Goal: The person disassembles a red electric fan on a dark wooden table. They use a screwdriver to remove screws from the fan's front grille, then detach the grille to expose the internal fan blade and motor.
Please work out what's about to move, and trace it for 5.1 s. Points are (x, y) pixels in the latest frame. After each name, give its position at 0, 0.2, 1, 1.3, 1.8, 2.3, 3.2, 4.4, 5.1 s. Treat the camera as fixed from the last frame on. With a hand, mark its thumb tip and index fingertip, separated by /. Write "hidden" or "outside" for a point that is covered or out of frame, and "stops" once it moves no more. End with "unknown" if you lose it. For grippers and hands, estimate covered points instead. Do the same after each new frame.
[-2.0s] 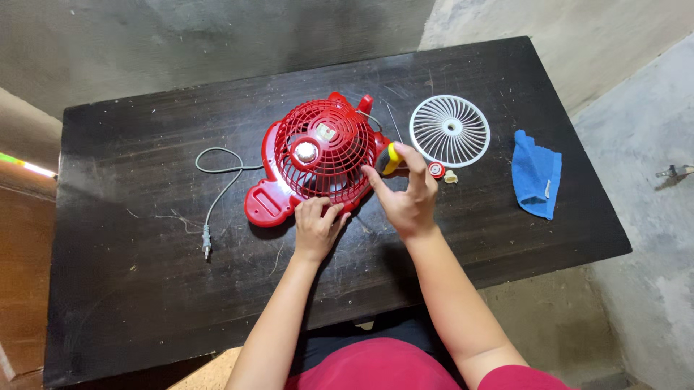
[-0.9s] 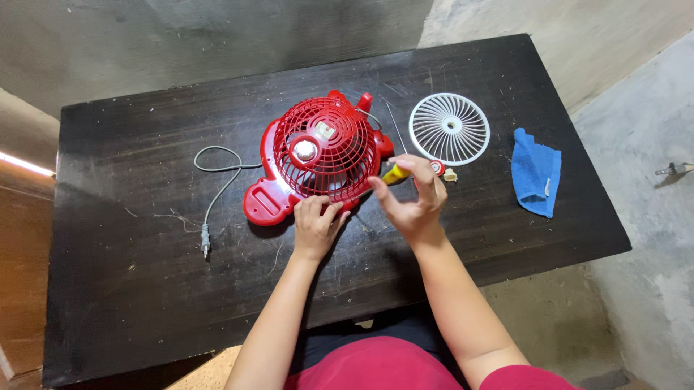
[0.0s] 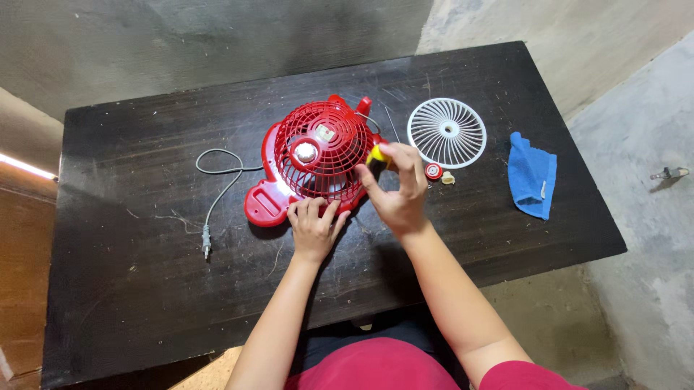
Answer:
right hand: (359, 167)/(385, 147) (360, 168)/(388, 150) (366, 162)/(387, 141) (363, 160)/(389, 139) (372, 163)/(395, 136) (370, 167)/(393, 143) (362, 167)/(390, 146) (371, 156)/(386, 131) (358, 160)/(384, 131)

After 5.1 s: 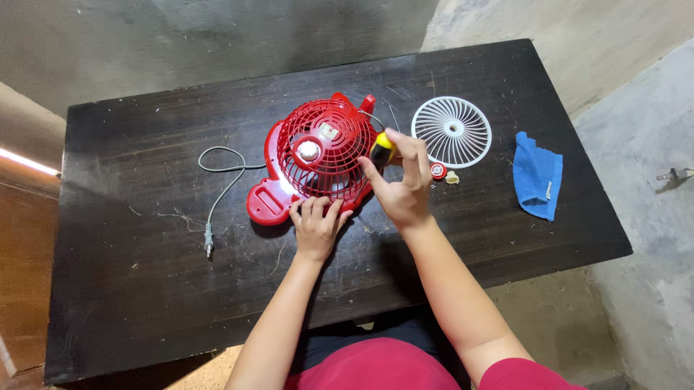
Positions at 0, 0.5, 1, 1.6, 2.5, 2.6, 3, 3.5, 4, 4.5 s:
red electric fan: (323, 154) (323, 153) (321, 153) (322, 154) (316, 143) (317, 141) stops
yellow and black screwdriver: (381, 151) (380, 149) (379, 153) (404, 153) (411, 189) (409, 189) (394, 188) (346, 203) stops
left hand: (349, 213)/(339, 200) (349, 212)/(337, 200) (348, 211)/(338, 198) (352, 215)/(337, 200) (333, 191)/(304, 174) (334, 183)/(299, 160) (334, 177)/(296, 139) (330, 171)/(285, 132) (327, 167)/(280, 129) (329, 169)/(280, 127)
right hand: (363, 160)/(390, 130) (365, 163)/(389, 130) (365, 163)/(384, 133) (394, 163)/(421, 134) (399, 193)/(418, 196) (400, 194)/(415, 199) (388, 202)/(390, 195) (379, 184)/(376, 176) (352, 175)/(352, 158) (350, 178)/(353, 157)

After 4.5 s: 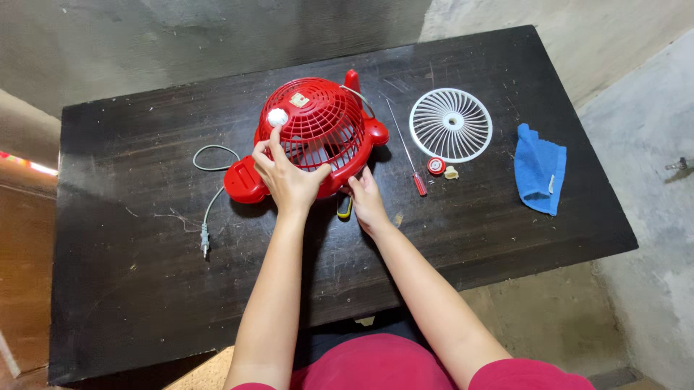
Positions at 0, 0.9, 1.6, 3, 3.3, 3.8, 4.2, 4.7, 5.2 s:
red electric fan: (313, 134) (304, 146) (301, 152) (296, 153) stops
yellow and black screwdriver: (346, 202) (384, 178) (386, 154) (391, 185) (411, 160) (382, 162) (364, 165) (357, 175) (358, 175)
left hand: (326, 168)/(275, 126) (309, 186)/(268, 137) (304, 205)/(273, 146) (302, 202)/(254, 152) (302, 203)/(255, 155) (325, 210)/(286, 184) (325, 204)/(286, 191) stops
right hand: (349, 176)/(352, 155) (379, 194)/(381, 180) (361, 184)/(369, 158) (385, 200)/(398, 181) (408, 170)/(426, 156) (381, 170)/(405, 135) (360, 175)/(377, 143) (354, 184)/(367, 151) (357, 183)/(370, 152)

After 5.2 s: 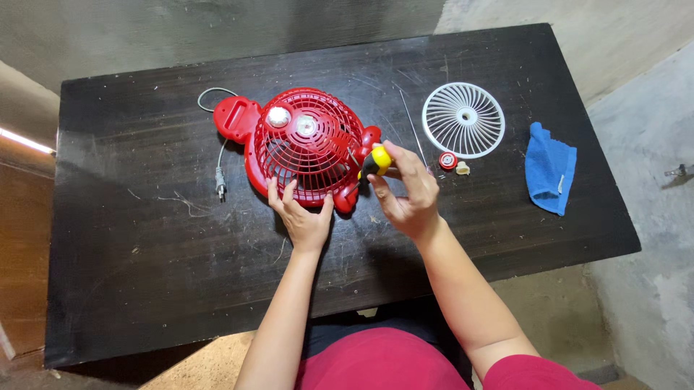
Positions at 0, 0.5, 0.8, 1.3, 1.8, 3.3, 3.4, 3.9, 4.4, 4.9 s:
yellow and black screwdriver: (372, 165) (360, 165) (346, 155) (351, 155) (355, 160) (355, 157) (346, 159) (349, 164) stops
left hand: (329, 196)/(291, 181) (329, 196)/(291, 182) (328, 196)/(290, 181) (329, 195)/(291, 182) (328, 196)/(290, 182) (343, 182)/(332, 153) (348, 176)/(342, 144) (358, 170)/(339, 156) stops
right hand: (370, 173)/(386, 141) (342, 181)/(363, 156) (333, 169)/(343, 141) (349, 162)/(350, 145) (335, 167)/(355, 143) (340, 164)/(356, 142) (341, 172)/(342, 148) (329, 179)/(353, 159) (334, 172)/(348, 152) (332, 179)/(354, 159)

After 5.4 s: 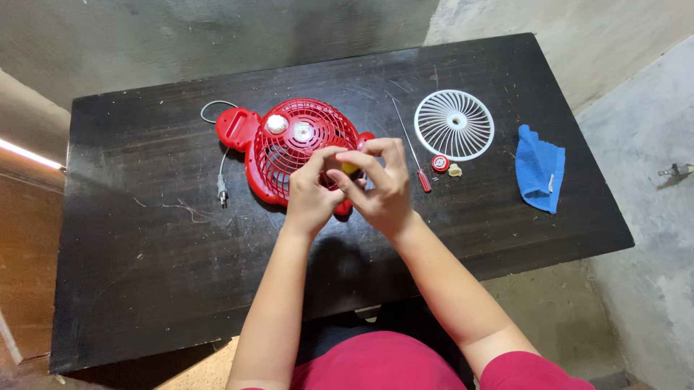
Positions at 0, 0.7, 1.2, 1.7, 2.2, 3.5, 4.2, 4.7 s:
yellow and black screwdriver: (348, 168) (355, 166) (350, 155) (352, 153) (353, 154) (355, 150) stops
left hand: (351, 180)/(344, 150) (348, 171)/(349, 147) (356, 178)/(345, 137) (329, 194)/(276, 168) (328, 196)/(271, 163) (329, 195)/(271, 169) (332, 196)/(279, 176) (331, 195)/(279, 181)
right hand: (335, 171)/(342, 153) (335, 169)/(353, 152) (349, 163)/(355, 144) (353, 160)/(355, 137) (335, 165)/(352, 137) (346, 159)/(367, 137) (354, 166)/(367, 144) (341, 160)/(361, 131)

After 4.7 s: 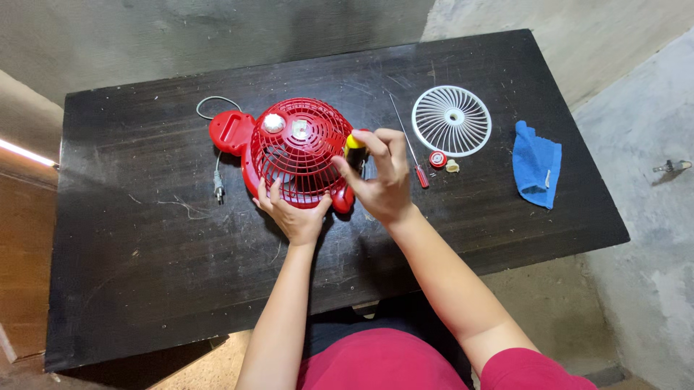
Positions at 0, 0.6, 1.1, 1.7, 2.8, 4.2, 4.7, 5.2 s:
right hand: (337, 158)/(358, 129) (353, 161)/(360, 135) (338, 164)/(369, 136) (357, 161)/(370, 140) (339, 161)/(365, 132) (339, 156)/(367, 131) (350, 152)/(374, 127) (353, 158)/(370, 137)

